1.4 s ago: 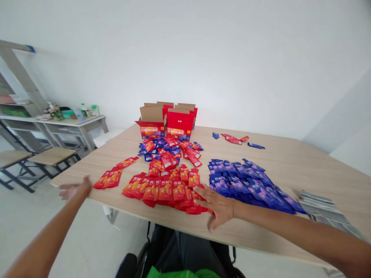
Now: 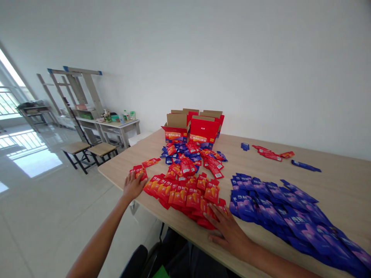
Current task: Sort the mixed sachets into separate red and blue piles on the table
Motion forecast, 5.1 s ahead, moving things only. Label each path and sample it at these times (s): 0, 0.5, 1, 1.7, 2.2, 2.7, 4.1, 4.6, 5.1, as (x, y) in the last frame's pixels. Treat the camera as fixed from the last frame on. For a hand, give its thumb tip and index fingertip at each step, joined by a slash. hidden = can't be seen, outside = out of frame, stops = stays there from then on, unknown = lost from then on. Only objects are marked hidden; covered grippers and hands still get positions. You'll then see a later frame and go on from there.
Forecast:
pile of red sachets: (184, 197) (184, 197) (184, 197) (184, 197) (173, 191) (171, 188) (169, 192) stops
left hand: (144, 179)/(142, 173) (135, 177)/(137, 178) (147, 189)/(145, 177) (171, 199)/(170, 185) (160, 193)/(160, 180) (158, 199)/(158, 178) unknown
right hand: (209, 237)/(203, 214) (210, 234)/(203, 214) (209, 233)/(205, 211) (198, 226)/(194, 208) (183, 217)/(180, 202) (179, 215)/(178, 198) unknown

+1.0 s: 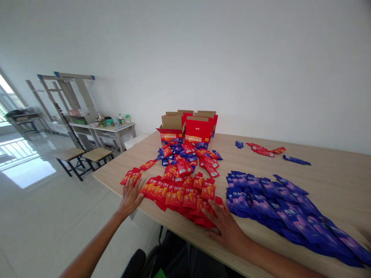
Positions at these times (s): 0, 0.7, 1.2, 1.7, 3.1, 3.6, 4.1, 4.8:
pile of red sachets: (181, 195) (181, 198) (170, 192) (168, 190) (166, 194) stops
left hand: (143, 192)/(142, 181) (168, 201)/(167, 186) (157, 196)/(157, 183) (155, 201)/(154, 180) unknown
right hand: (207, 232)/(201, 211) (195, 226)/(191, 208) (180, 218)/(177, 203) (176, 216)/(174, 199) unknown

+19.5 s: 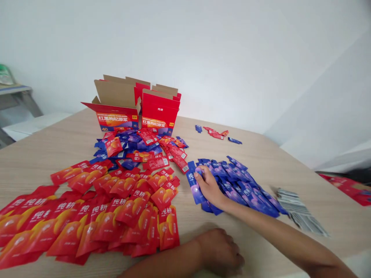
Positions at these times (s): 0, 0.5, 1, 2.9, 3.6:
blue sachet: (196, 184) (255, 187) (260, 198) hidden hidden
left hand: (242, 276)/(232, 261) (241, 274)/(232, 259) (239, 277)/(232, 262) (239, 277)/(236, 273) unknown
right hand: (195, 172)/(195, 171) (252, 181)/(250, 173) (264, 193)/(262, 195) (166, 186)/(159, 174) (181, 165)/(173, 161)

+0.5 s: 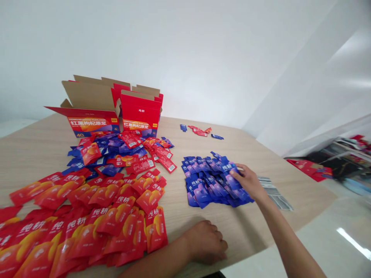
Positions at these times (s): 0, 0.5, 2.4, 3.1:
blue sachet: (233, 178) (239, 187) hidden hidden
red sachet: (168, 163) (168, 163) (168, 163) (161, 170)
left hand: (225, 259)/(217, 247) (224, 263)/(217, 250) (222, 261)/(220, 259) unknown
right hand: (230, 172)/(228, 166) (242, 182)/(241, 184) (151, 188)/(143, 178) (165, 166)/(157, 163)

